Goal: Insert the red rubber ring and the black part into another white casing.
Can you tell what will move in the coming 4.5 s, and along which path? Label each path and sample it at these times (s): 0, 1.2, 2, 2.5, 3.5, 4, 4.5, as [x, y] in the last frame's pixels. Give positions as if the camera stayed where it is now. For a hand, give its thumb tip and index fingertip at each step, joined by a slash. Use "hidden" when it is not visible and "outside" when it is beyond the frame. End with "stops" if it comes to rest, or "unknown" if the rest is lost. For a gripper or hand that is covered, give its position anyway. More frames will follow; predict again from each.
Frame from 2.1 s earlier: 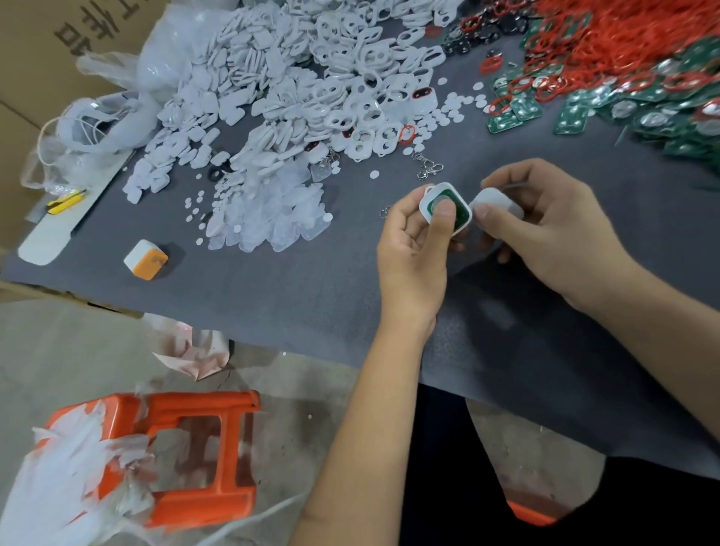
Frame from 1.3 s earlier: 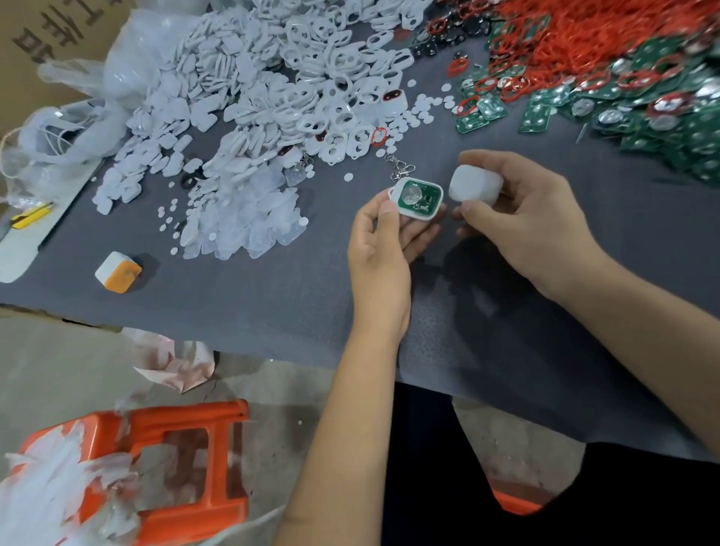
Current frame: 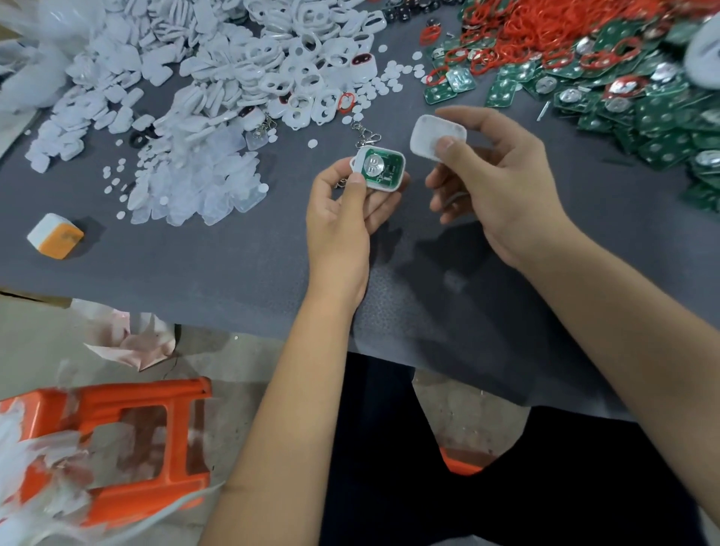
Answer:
white back cover: [438, 138] [458, 131] [466, 180] [435, 155] [435, 144] [434, 147] [443, 136]
left hand: [358, 176]/[361, 164] [370, 179]/[371, 160] [352, 172]/[363, 170] [368, 171]/[377, 173] [385, 182]/[376, 167] [387, 183]/[380, 168] [370, 180]/[385, 167]
right hand: [442, 142]/[435, 121] [451, 128]/[444, 126] [461, 181]/[483, 171] [434, 162]/[450, 142] [444, 147]/[441, 152] [443, 148]/[441, 154] [453, 145]/[447, 132]

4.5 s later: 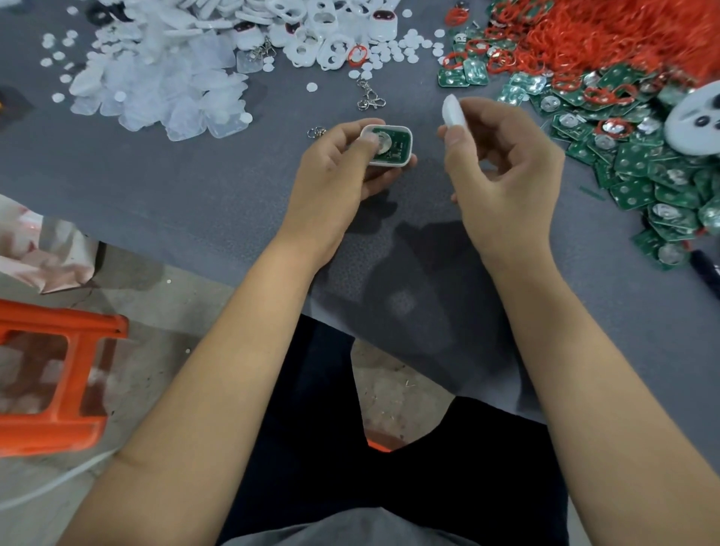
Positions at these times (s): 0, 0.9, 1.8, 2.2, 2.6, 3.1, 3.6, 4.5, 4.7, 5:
white casing with circuit board and red-ringed button: [387, 145] [384, 143] [387, 140] [398, 151] [404, 157] [403, 157] [406, 160] [415, 160] [412, 165] [414, 158]
white back cover: [454, 115] [419, 152] [437, 140] [428, 136] [412, 152] [408, 154] [410, 158] [417, 157] [413, 162] [415, 156]
left hand: [367, 140]/[385, 132] [366, 145]/[380, 128] [356, 139]/[384, 131] [369, 154]/[400, 136] [372, 160]/[401, 143] [372, 159]/[405, 142] [387, 148]/[406, 150] [407, 153]/[417, 149] [403, 158]/[411, 155] [397, 142]/[415, 147]
right hand: [462, 127]/[458, 113] [422, 160]/[420, 140] [440, 149]/[438, 126] [428, 157]/[447, 118] [410, 168]/[420, 135] [408, 171]/[412, 138] [403, 172]/[407, 140] [437, 146]/[424, 155] [432, 153]/[420, 164] [433, 146]/[420, 145]

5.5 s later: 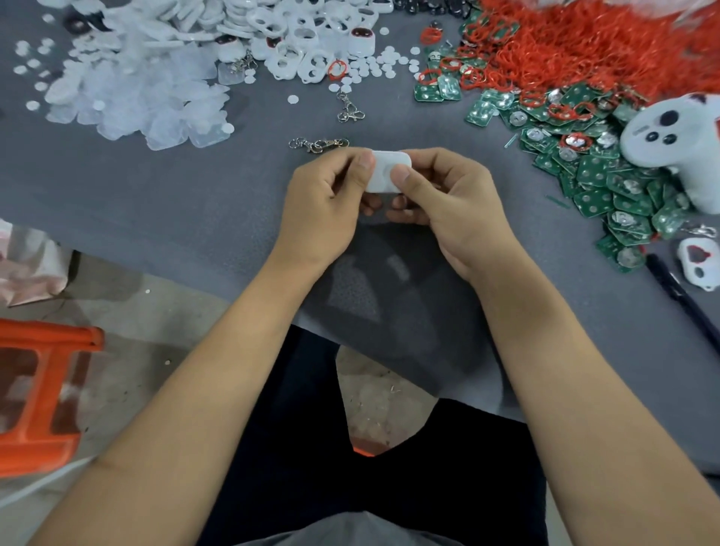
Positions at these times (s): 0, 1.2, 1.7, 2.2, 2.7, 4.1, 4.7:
white casing with circuit board and red-ringed button: [387, 173] [392, 152] [387, 170] [379, 164] [390, 156] [371, 173] [394, 160]
white back cover: [388, 171] [393, 146] [387, 167] [381, 160] hidden hidden hidden
left hand: [362, 153]/[373, 165] [380, 148]/[384, 170] [376, 152]/[381, 151] [360, 141]/[367, 147] [363, 154]/[371, 137] [359, 165]/[366, 164] [370, 166]/[377, 153]
right hand: [398, 175]/[392, 169] [401, 163]/[392, 144] [400, 158]/[390, 153] [379, 169]/[381, 151] [402, 163]/[394, 151] [384, 183]/[370, 164] [396, 175]/[383, 163]

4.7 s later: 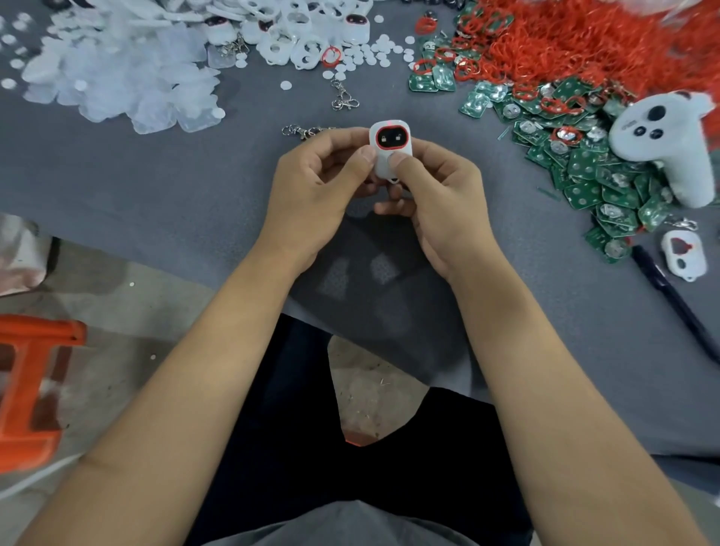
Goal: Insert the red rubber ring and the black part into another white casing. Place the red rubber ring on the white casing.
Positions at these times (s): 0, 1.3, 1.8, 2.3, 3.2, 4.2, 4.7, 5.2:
white casing with circuit board and red-ringed button: [390, 149] [367, 160] [544, 165] [656, 255] hidden hidden hidden hidden
left hand: [366, 154]/[374, 140] [366, 154]/[369, 154] [515, 163]/[520, 151] [676, 162]/[682, 190] [365, 106]/[372, 119] [136, 36]/[134, 10] outside outside/[139, 1]
right hand: [392, 164]/[379, 151] [376, 177]/[363, 162] [545, 178]/[547, 164] [685, 255]/[664, 241] [392, 116]/[379, 129] [181, 5]/[188, 22] [213, 22]/outside [249, 1]/outside

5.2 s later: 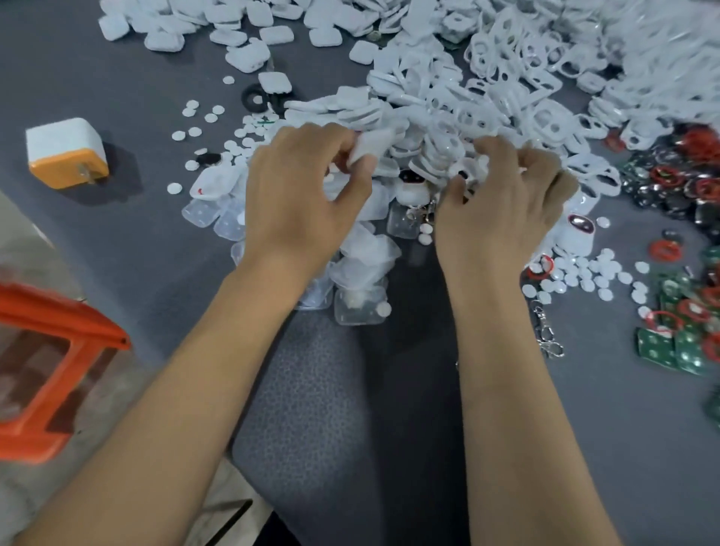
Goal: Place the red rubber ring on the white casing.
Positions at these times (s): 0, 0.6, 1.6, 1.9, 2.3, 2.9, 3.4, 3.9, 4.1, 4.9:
white back cover: [371, 146] [439, 126] [487, 125] [624, 374] outside outside stops
empty white casing with two holes: hidden hidden [564, 165] [687, 399] outside outside stops
green circuit board: outside outside outside outside outside outside [715, 414] [715, 411] outside outside
red rubber ring: hidden hidden hidden hidden hidden hidden hidden [703, 334] outside outside
left hand: [367, 152]/[352, 168] [444, 128]/[426, 126] [492, 128]/[473, 124] [633, 399]/[628, 382] outside [667, 429]/[677, 414] [693, 341]/[688, 310] [704, 338]/[696, 319] outside outside
right hand: [467, 178]/[486, 138] [529, 188]/[525, 174] [555, 161]/[554, 198] [694, 419]/[668, 445] outside outside outside [714, 426]/outside outside outside

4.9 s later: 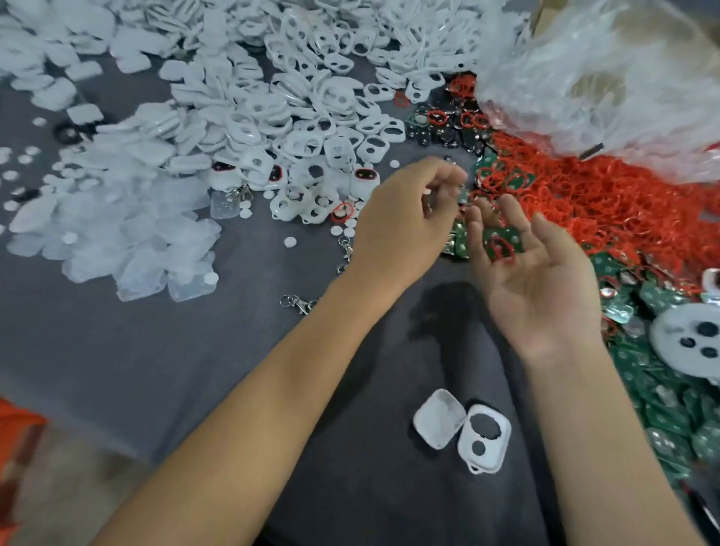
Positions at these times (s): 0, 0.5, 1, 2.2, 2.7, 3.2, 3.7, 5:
empty white casing with two holes: [484, 439] [484, 439] [484, 439] [484, 439] [484, 439] [484, 439] [484, 439] [395, 311]
green circuit board: [503, 240] [482, 203] [464, 196] [555, 414] hidden hidden hidden hidden
red rubber ring: [502, 250] [481, 205] [459, 208] hidden hidden [546, 522] [546, 522] [425, 313]
black oval button part: hidden hidden [467, 191] [565, 450] [564, 477] [563, 502] [563, 502] hidden
small white disc: hidden hidden hidden [577, 463] [571, 476] [566, 488] [566, 488] hidden
left hand: [442, 192]/[461, 179] [454, 150]/[438, 144] [463, 176]/[473, 172] [459, 399]/[475, 362] [445, 444]/[428, 388] [432, 437]/[429, 382] [505, 487]/[476, 388] [381, 303]/[418, 292]
right hand: [521, 214]/[494, 202] [522, 176]/[479, 174] [505, 171]/[445, 175] [581, 417]/[564, 404] [546, 462]/[531, 427] [666, 510]/[674, 465] [622, 509]/[617, 457] [434, 316]/[433, 305]

